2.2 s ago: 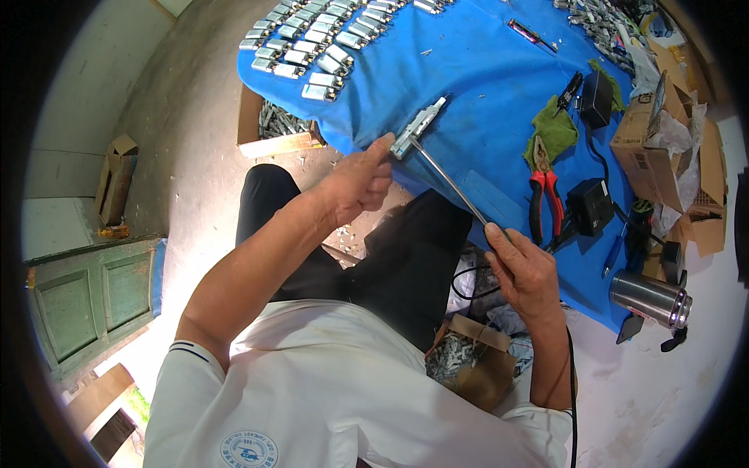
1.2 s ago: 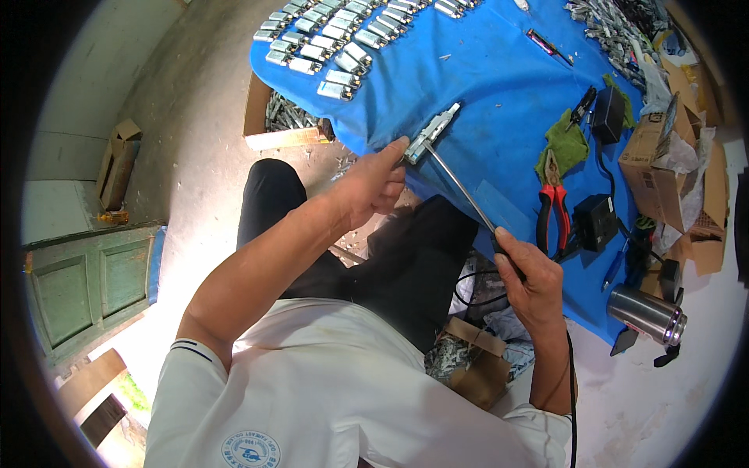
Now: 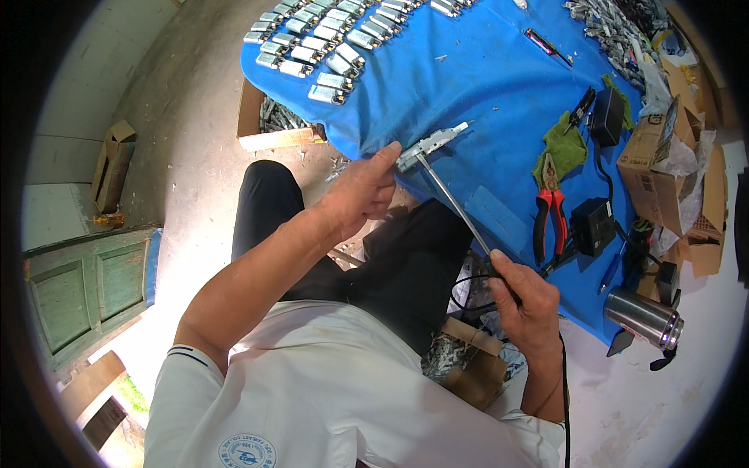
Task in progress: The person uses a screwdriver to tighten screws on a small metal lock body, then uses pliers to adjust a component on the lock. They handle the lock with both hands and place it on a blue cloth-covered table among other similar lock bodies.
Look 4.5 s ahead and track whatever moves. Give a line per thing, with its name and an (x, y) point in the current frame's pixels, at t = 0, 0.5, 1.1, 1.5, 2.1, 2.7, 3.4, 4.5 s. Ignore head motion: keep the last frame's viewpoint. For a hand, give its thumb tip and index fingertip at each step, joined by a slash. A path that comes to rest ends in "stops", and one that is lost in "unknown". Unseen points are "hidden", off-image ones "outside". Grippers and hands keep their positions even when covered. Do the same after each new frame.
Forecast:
green-handled screwdriver: (477, 236) (476, 234) (465, 238) (475, 237) (471, 237) (470, 238) (459, 251) (437, 263)
right hand: (493, 282)/(497, 254) (502, 272)/(495, 253) (480, 280)/(486, 250) (490, 279)/(493, 251) (489, 280)/(491, 253) (486, 278)/(488, 254) (480, 297)/(484, 270) (461, 304)/(446, 276)

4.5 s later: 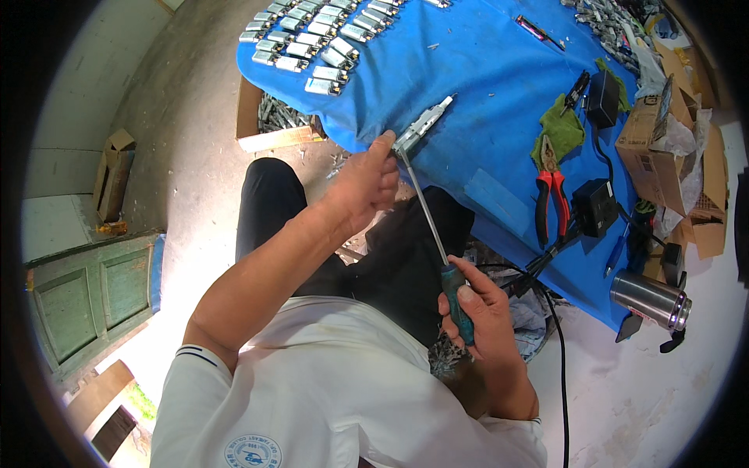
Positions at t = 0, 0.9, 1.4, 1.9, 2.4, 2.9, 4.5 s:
green-handled screwdriver: (440, 248) (441, 244) (451, 245) (444, 246) (434, 245) (437, 244) (472, 154)
metal lock body with hinged arm: (423, 124) (422, 120) (426, 126) (424, 121) (416, 117) (414, 116) (430, 146)
left hand: (392, 129)/(373, 167) (394, 127)/(381, 167) (395, 132)/(383, 169) (397, 131)/(382, 172) (394, 132)/(387, 173) (394, 131)/(391, 170) (407, 155)/(390, 197)
right hand: (466, 288)/(450, 262) (452, 290)/(456, 259) (469, 285)/(461, 259) (465, 284)/(451, 262) (447, 286)/(441, 261) (457, 281)/(442, 261) (461, 204)/(469, 193)

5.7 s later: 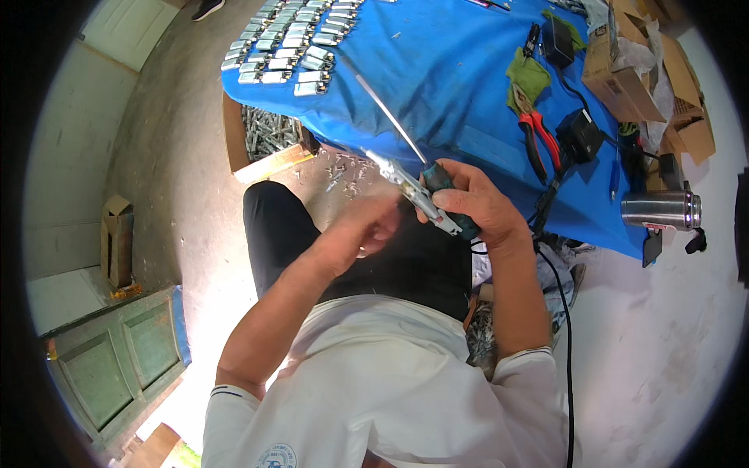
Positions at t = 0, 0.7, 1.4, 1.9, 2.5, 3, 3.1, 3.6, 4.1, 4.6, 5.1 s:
green-handled screwdriver: (417, 151) (400, 187) (516, 105) (478, 198) (471, 188) (470, 185) (469, 189) (469, 188) (463, 195) (465, 190) (479, 178)
metal lock body with hinged arm: (415, 193) (440, 225) (413, 145) (410, 112) (410, 111) (407, 111) stops
left hand: (384, 187)/(386, 227) (408, 206)/(401, 236) (401, 159)/(405, 192) (401, 124)/(408, 154) (398, 124)/(404, 154) (403, 127)/(403, 159) (405, 128)/(403, 161) (410, 127)/(403, 167) (405, 125)/(403, 165) (401, 126)/(401, 167) (411, 126)/(398, 168)
right hand: (438, 198)/(421, 182) (457, 222)/(435, 215) (532, 148)/(511, 137) (521, 236)/(497, 219) (508, 217)/(485, 214) (513, 210)/(487, 206) (508, 214)/(484, 207) (504, 218)/(484, 200) (480, 229)/(480, 197) (500, 209)/(474, 200) (513, 197)/(494, 184)

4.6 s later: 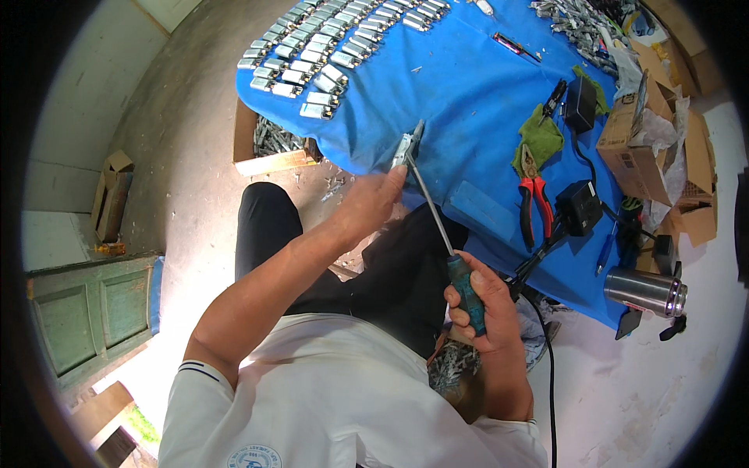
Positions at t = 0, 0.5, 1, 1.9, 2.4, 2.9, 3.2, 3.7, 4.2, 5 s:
green-handled screwdriver: (448, 245) (464, 235) (460, 233) (469, 225) (468, 232) (471, 218) (470, 217) (476, 219) (486, 216) (481, 212)
left hand: (400, 167)/(392, 206) (409, 170)/(388, 207) (405, 167)/(390, 206) (401, 178)/(379, 208) (401, 176)/(379, 207) (405, 170)/(383, 205) (403, 169)/(384, 205) (400, 172)/(379, 205) stops
right hand: (477, 272)/(456, 255) (494, 262)/(478, 243) (480, 267)/(474, 241) (492, 280)/(497, 250) (489, 276)/(490, 247) (488, 263)/(492, 233) (488, 260)/(493, 231) (492, 259)/(496, 228) (511, 262)/(512, 230) (501, 255)/(502, 224)

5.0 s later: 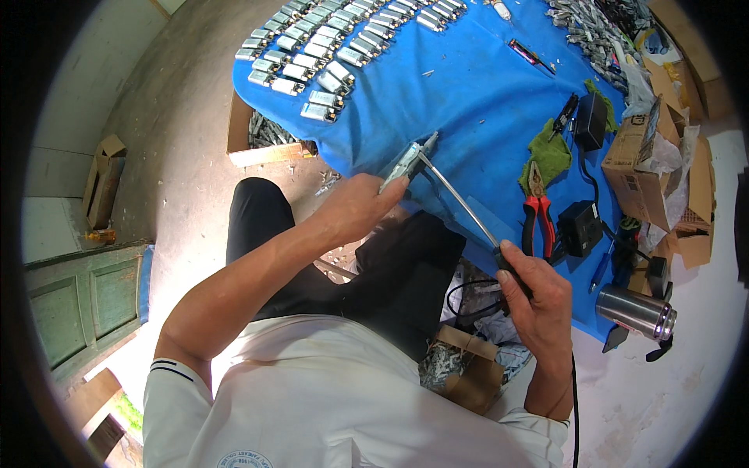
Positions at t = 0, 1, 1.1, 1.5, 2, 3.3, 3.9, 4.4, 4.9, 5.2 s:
green-handled screwdriver: (487, 233) (496, 217) (489, 221) (498, 205) (502, 205) (489, 141) stops
metal lock body with hinged arm: (408, 161) (406, 160) (405, 160) (405, 161) (404, 162) (373, 263) (369, 330) (372, 329) (348, 329) (354, 319)
left hand: (406, 181)/(377, 213) (406, 182)/(378, 214) (407, 182)/(379, 214) (406, 183)/(376, 214) (406, 184)/(380, 218) (361, 273)/(351, 304) (365, 318)/(387, 329) (368, 314)/(368, 341) (353, 297)/(363, 328) (350, 282)/(361, 311)
right hand: (502, 277)/(506, 246) (514, 254)/(513, 224) (508, 258)/(507, 227) (526, 237)/(519, 214) (534, 217)/(515, 207) (390, 243)/(381, 236) (394, 315)/(390, 308) (391, 302)/(401, 304) (363, 297)/(370, 301) (371, 297)/(376, 303)

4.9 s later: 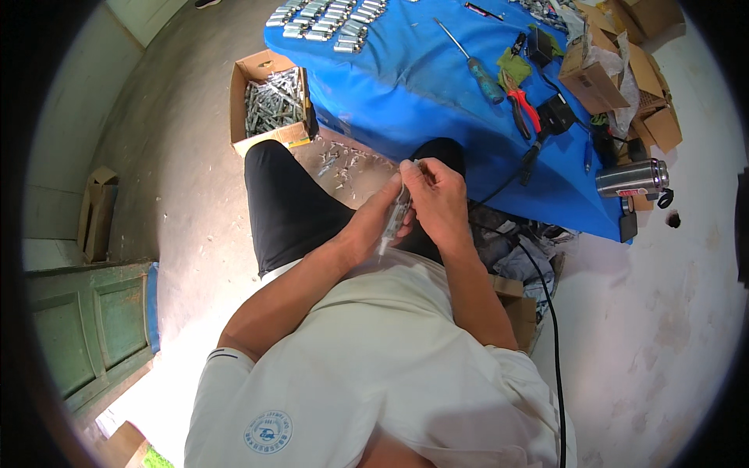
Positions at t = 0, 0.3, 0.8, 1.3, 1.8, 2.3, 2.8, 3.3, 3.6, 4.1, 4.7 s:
metal lock body with hinged arm: (397, 212) (399, 205) (380, 212) (380, 213) (390, 215) (418, 209) (429, 213) (433, 206) (428, 209) (421, 208) (423, 190)
left hand: (397, 175)/(410, 208) (389, 171)/(403, 201) (374, 167)/(380, 201) (385, 168)/(385, 204) (380, 169)/(385, 204) (393, 189)/(400, 219) (412, 212)/(409, 249) (411, 200)/(398, 234) (408, 197)/(395, 232) (398, 187)/(392, 233) (396, 182)/(392, 223)
right hand: (408, 166)/(411, 182) (415, 163)/(417, 181) (425, 190)/(423, 195) (400, 229)/(413, 213) (405, 233)/(412, 220) (439, 224)/(444, 210) (454, 221)/(455, 208) (450, 222)/(450, 216) (448, 223)/(438, 226) (440, 222)/(433, 230) (435, 204)/(443, 204)

